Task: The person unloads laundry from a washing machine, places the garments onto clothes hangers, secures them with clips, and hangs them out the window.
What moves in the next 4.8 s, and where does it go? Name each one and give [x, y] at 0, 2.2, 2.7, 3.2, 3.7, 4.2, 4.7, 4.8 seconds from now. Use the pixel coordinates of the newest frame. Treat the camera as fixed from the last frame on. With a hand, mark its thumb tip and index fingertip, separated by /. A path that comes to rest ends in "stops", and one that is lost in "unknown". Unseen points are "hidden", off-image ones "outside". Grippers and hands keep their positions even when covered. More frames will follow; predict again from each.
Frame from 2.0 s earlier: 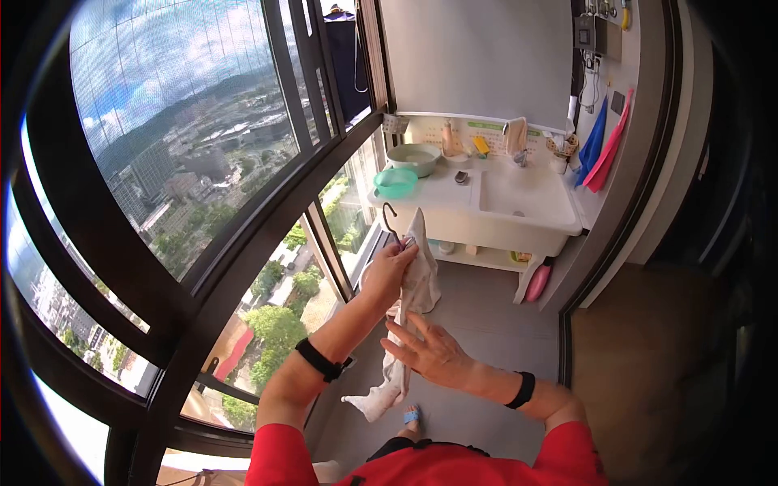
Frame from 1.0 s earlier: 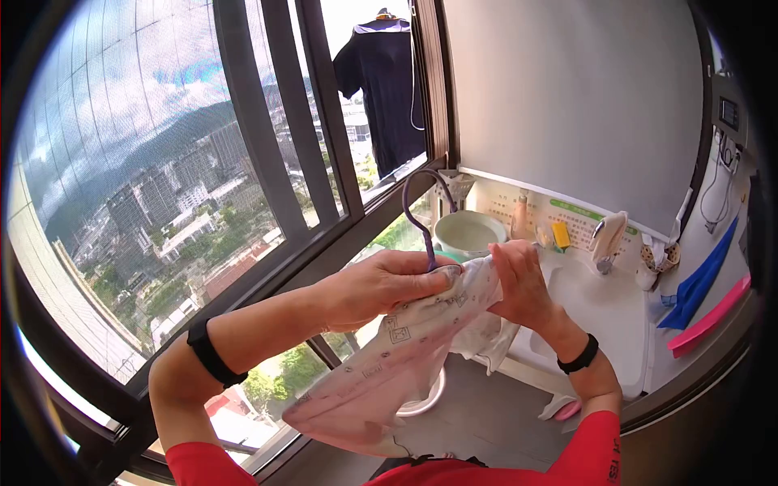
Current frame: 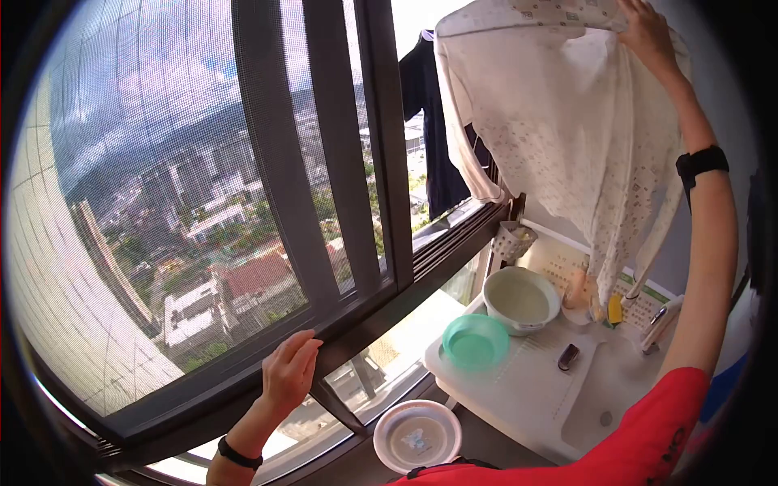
white patterned shirt on a purple hanger: [559, 122] hidden hidden [384, 118] [394, 140] [370, 110] [388, 99] [394, 102]

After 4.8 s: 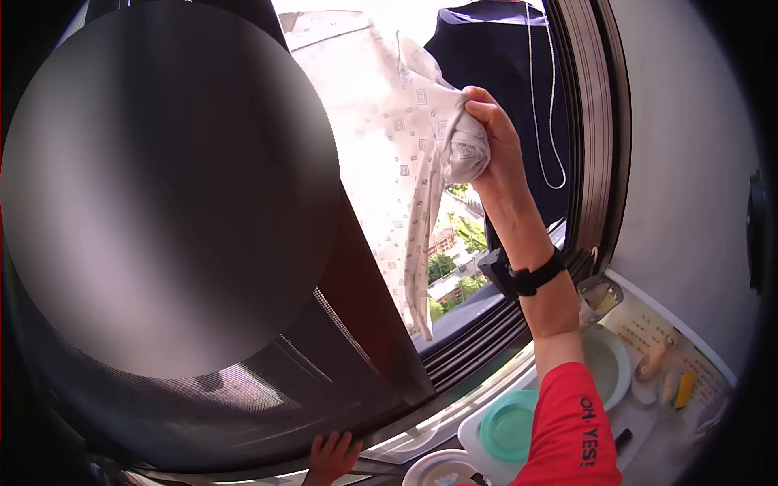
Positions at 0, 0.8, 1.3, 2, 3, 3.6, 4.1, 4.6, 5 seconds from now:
white patterned shirt on a purple hanger: [383, 158] [380, 162] [393, 157] [389, 174] [270, 268] stops
left hand: [355, 449]/[355, 442] [357, 447]/[356, 444] [358, 447]/[357, 445] [359, 445]/[355, 443] [355, 448]/[356, 442] outside outside unknown
right hand: [469, 100]/[464, 94] [420, 202]/[416, 198] [437, 208]/[434, 200] [439, 250]/[436, 251] [431, 272]/[432, 271] [440, 472]/[440, 469] outside outside outside

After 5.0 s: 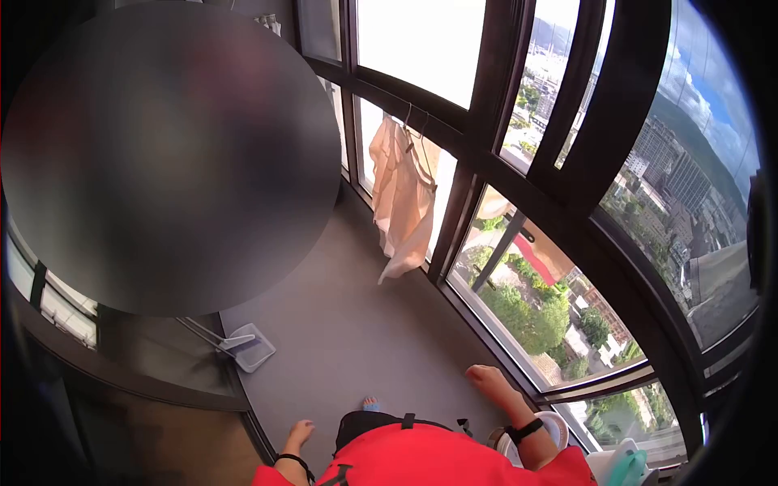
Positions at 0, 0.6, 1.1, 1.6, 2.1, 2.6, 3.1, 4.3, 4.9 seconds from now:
left hand: [314, 426]/[311, 422] [290, 388]/[290, 387] [357, 254]/[359, 248] [568, 336]/[571, 334] [678, 395]/[684, 398] [688, 409]/[692, 408] stops
right hand: [474, 378]/[471, 376] [449, 340]/[449, 341] [503, 346]/[503, 346] [660, 431]/[659, 431] unknown

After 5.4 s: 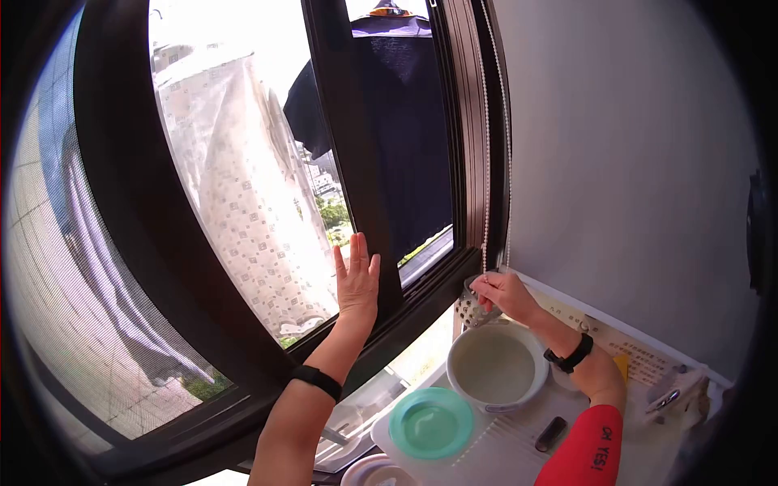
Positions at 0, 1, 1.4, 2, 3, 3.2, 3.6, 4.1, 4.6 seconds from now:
dark-framed sliding glass window: [249, 164] [290, 144] [295, 145] [301, 148] hidden hidden hidden hidden hidden
white beaded blind cord: [496, 146] [550, 151] [550, 138] [545, 160] hidden hidden hidden hidden hidden
left hand: [367, 277]/[369, 258] [392, 253]/[397, 237] unknown
right hand: [475, 284]/[473, 290] [514, 318]/[505, 319] [524, 315]/[516, 314] [532, 303]/[529, 286] outside unknown

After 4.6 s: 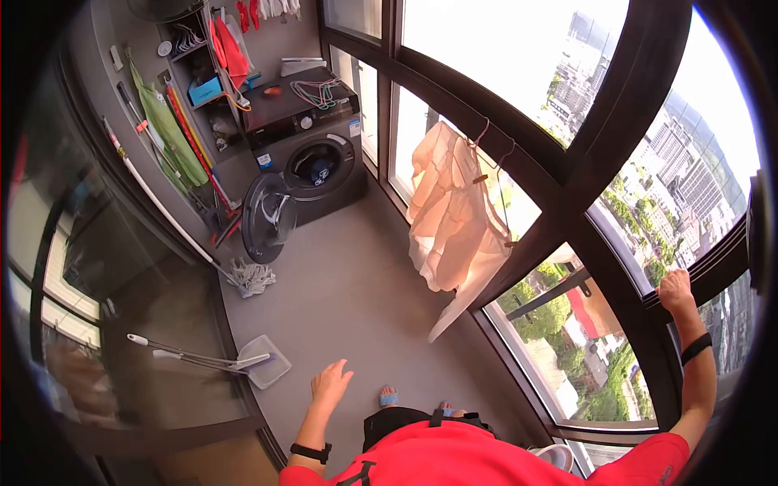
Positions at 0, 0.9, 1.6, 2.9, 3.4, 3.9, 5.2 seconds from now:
blue boxer shorts: [320, 170] [320, 170] [320, 170] [317, 163] [305, 135] [300, 128] [299, 122]
left hand: [350, 374]/[341, 361] [287, 347]/[281, 345] [277, 334]/[281, 342] [287, 272]/[284, 275] [285, 139]/[282, 133] [289, 116]/[288, 118] [261, 95]/[267, 94]
right hand: [657, 291]/[666, 292] [395, 267]/[397, 268] [359, 218]/[359, 218] [322, 158]/[322, 157] [313, 121]/[309, 120] [332, 99]/[329, 92] [325, 95]/[325, 91]

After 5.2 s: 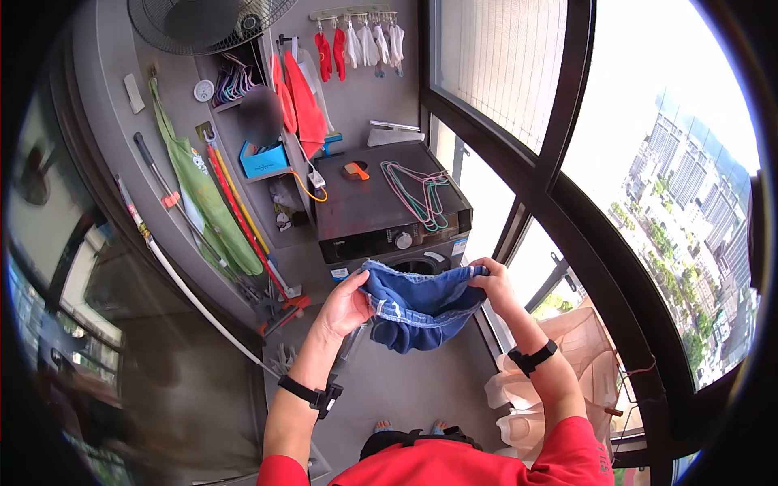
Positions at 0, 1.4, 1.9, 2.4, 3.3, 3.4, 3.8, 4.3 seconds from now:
blue boxer shorts: [419, 306] [408, 323] [395, 328] [370, 316] [355, 256] [354, 247] [355, 236] [349, 210]
pink wire hanger: [416, 192] [416, 192] [416, 192] [416, 192] [416, 192] [413, 191] [415, 192] [411, 165]
left hand: [365, 272]/[375, 271] [332, 336]/[324, 328] [330, 307]/[322, 304] [305, 320]/[307, 314] [324, 262]/[340, 246] [326, 256]/[339, 240] [317, 245]/[326, 228] [315, 211]/[332, 194]
right hand: [471, 280]/[471, 269] [490, 307]/[493, 303] [478, 283]/[480, 279] [433, 322]/[438, 315] [425, 199]/[427, 197] [425, 194]/[429, 194] [424, 191]/[425, 191] [428, 168]/[429, 163]

